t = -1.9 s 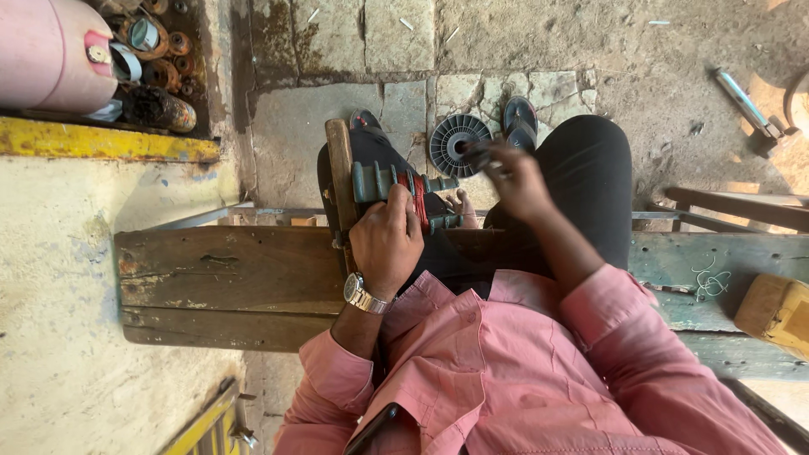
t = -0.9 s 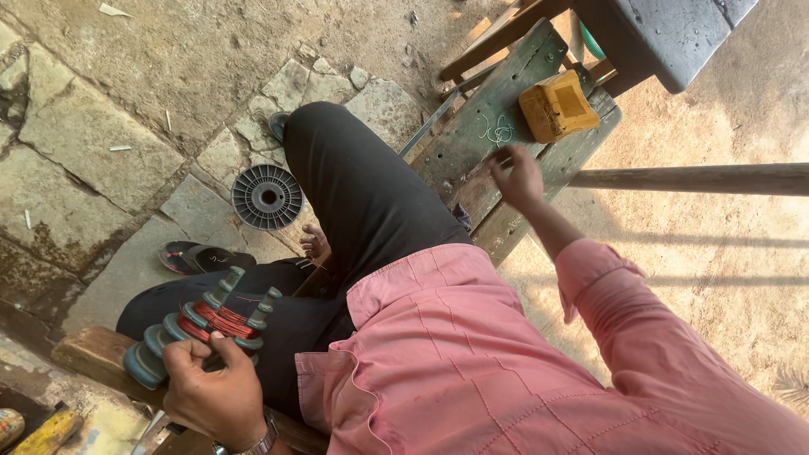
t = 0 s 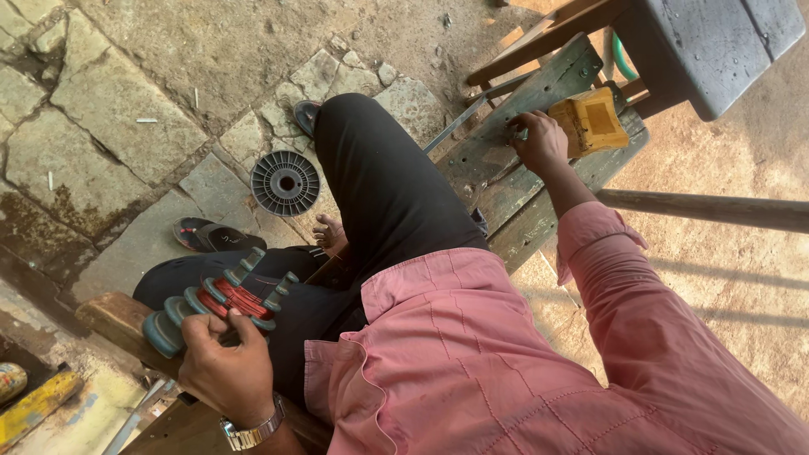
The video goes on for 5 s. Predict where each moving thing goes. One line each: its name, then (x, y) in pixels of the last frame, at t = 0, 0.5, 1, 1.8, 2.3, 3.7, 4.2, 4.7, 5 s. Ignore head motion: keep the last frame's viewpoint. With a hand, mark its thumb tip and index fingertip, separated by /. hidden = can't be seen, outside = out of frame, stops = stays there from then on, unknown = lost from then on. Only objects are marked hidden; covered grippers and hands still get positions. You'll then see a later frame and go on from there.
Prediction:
short piece of white thread: (518, 133) (412, 202) (250, 307) (248, 314) (249, 308) (233, 324) (238, 321) (237, 318) (237, 309)
left hand: (231, 308)/(219, 325) (241, 315)/(223, 333) (246, 317)/(219, 335) (255, 313)/(223, 329) (256, 312)/(228, 330) (224, 332)/(204, 344) (229, 332)/(198, 338) (244, 326)/(204, 342) (245, 325)/(204, 341)
right hand: (511, 139)/(509, 122) (453, 123)/(456, 124) (254, 292)/(257, 285) (254, 294)/(260, 289) (256, 295)/(266, 290) (242, 309)/(236, 304) (243, 306)/(236, 299) (230, 302)/(221, 294) (237, 251)/(211, 253)

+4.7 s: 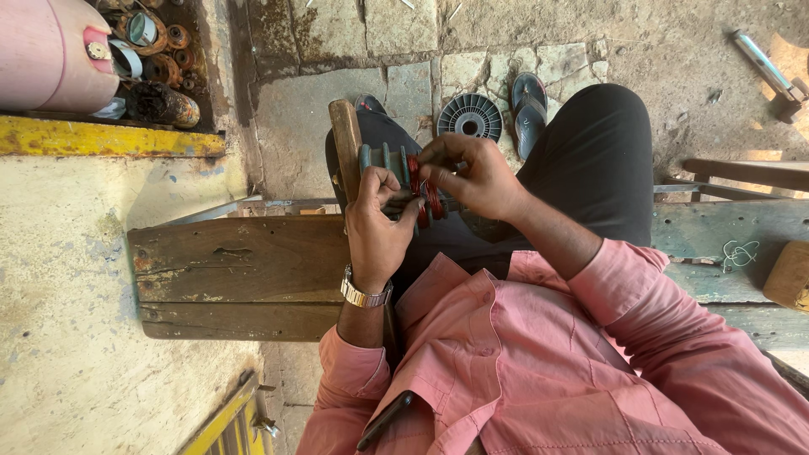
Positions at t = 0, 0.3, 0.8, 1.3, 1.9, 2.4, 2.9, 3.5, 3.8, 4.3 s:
left hand: (421, 198)/(394, 186) (422, 199)/(394, 185) (418, 194)/(390, 187) (419, 198)/(391, 188) (420, 198)/(393, 188) (429, 196)/(399, 189) (430, 196)/(411, 189) stops
right hand: (426, 173)/(423, 162) (456, 140)/(436, 127) (448, 152)/(434, 144) (425, 91)/(423, 97) (409, 92)/(406, 98) (405, 125)/(406, 121) (431, 120)/(425, 96) (441, 200)/(432, 185) (441, 198)/(430, 186) (436, 204)/(426, 190)

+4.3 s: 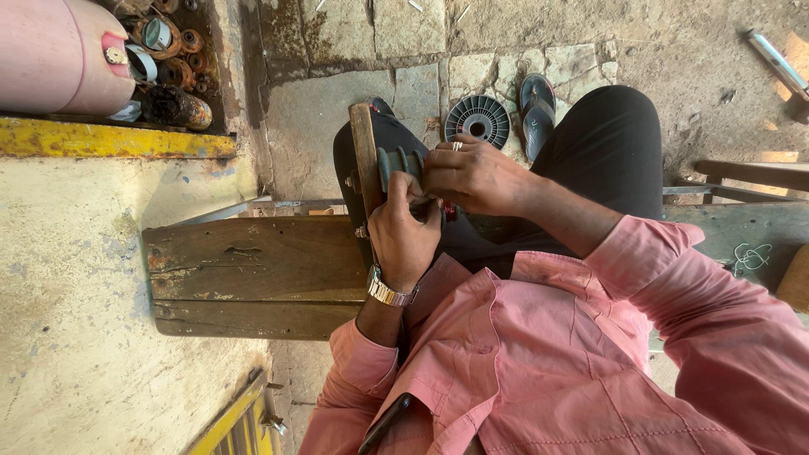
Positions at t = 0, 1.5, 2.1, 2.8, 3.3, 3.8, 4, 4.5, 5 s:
left hand: (440, 199)/(417, 188) (446, 205)/(429, 222) (433, 204)/(427, 206) (435, 202)/(433, 200) (432, 200)/(432, 198) (432, 196)/(428, 193) (432, 198)/(428, 195) (437, 198)/(431, 197) (435, 197)/(422, 196)
right hand: (441, 202)/(431, 188) (450, 187)/(423, 193) (461, 188)/(419, 194) (444, 196)/(422, 197) (487, 153)/(483, 149) (487, 177)/(486, 169) (475, 185)/(487, 165) (456, 200)/(449, 180) (455, 204)/(430, 187)

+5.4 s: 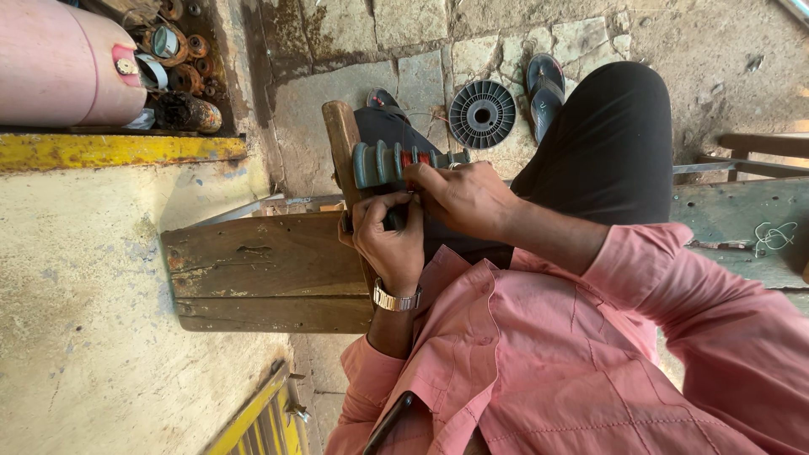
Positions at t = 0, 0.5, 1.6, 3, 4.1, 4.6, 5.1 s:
left hand: (414, 199)/(407, 198) (410, 200)/(395, 205) (396, 201)/(380, 200) (398, 196)/(373, 196) (407, 197)/(384, 199) (407, 199)/(381, 202) (413, 203)/(388, 201)
right hand: (426, 201)/(413, 173) (433, 202)/(421, 181) (413, 207)/(411, 184) (416, 204)/(415, 181) (418, 199)/(412, 182) (425, 206)/(408, 191) (430, 187)/(415, 192)

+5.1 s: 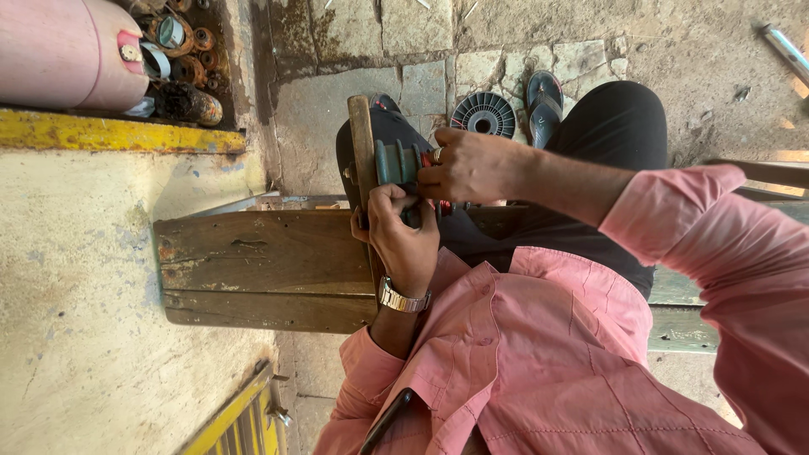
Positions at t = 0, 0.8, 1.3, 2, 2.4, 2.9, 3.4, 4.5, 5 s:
wooden coil-winding jig with green stepped formers and copper wire: (396, 177) (377, 204) (407, 190) (405, 219) (432, 214) (517, 221) (504, 217) (499, 218) (494, 215)
small dark cloth scrap: hidden hidden (651, 282) (705, 237) (661, 177) (635, 127) (589, 136) (565, 149) (540, 161)
short piece of white thread: hidden hidden (430, 216) (380, 234) (438, 231) (552, 242) (541, 235) (535, 234) (530, 230)
left hand: (426, 202)/(401, 198) (387, 266)/(371, 240) (396, 261)/(418, 253) (391, 250)/(414, 240) (388, 245)/(421, 241) (466, 271)/(467, 221) (453, 263)/(458, 218) (448, 262)/(459, 221) (443, 257)/(455, 219)
right hand: (443, 187)/(428, 190) (661, 137)/(653, 123) (635, 287)/(650, 254) (720, 216)/(716, 213) (670, 196)/(698, 141) (636, 143)/(649, 121) (570, 150)/(578, 134) (578, 135)/(546, 129) (556, 167)/(537, 156)

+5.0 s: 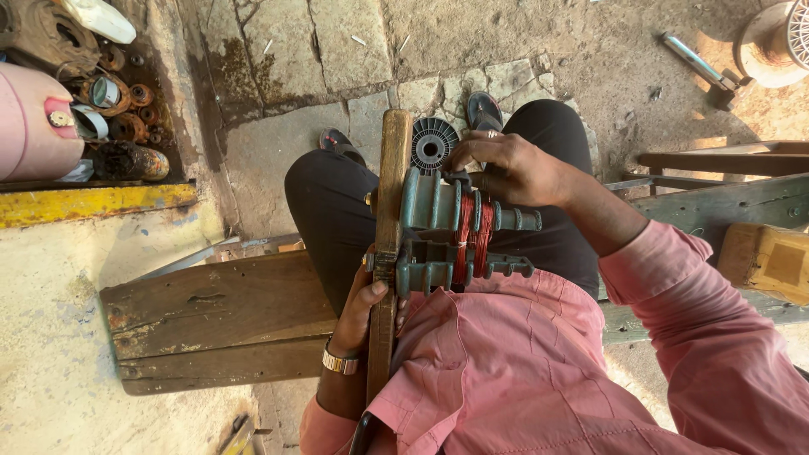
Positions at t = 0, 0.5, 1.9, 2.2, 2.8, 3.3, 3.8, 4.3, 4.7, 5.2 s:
wooden coil-winding jig with green stepped formers and copper wire: (426, 234) (421, 239) (392, 181) (404, 164) (377, 174) (384, 167) (328, 207) (355, 203) (348, 204) (349, 199)
small dark cloth scrap: (459, 178) (447, 178) hidden hidden hidden hidden hidden hidden (388, 259) (410, 298)
short piece of white thread: (461, 244) (457, 247) hidden hidden hidden hidden hidden (406, 199) (394, 194) (397, 187)
left hand: (381, 283)/(392, 242) (388, 346)/(375, 244) (356, 243)/(367, 201) (374, 221)/(369, 188) (427, 190)/(421, 151) (434, 184)/(426, 146) (427, 210)/(425, 161) (337, 294)/(321, 213) (325, 287)/(311, 208) (333, 276)/(315, 211)
right hand: (474, 182)/(455, 174) (462, 176)/(442, 162) (436, 180)/(433, 166) (434, 186)/(433, 169) (425, 186)/(419, 172) (428, 185)/(420, 173) (418, 223)/(404, 201) (415, 231)/(401, 227) (390, 256)/(379, 254) (427, 301)/(410, 288)

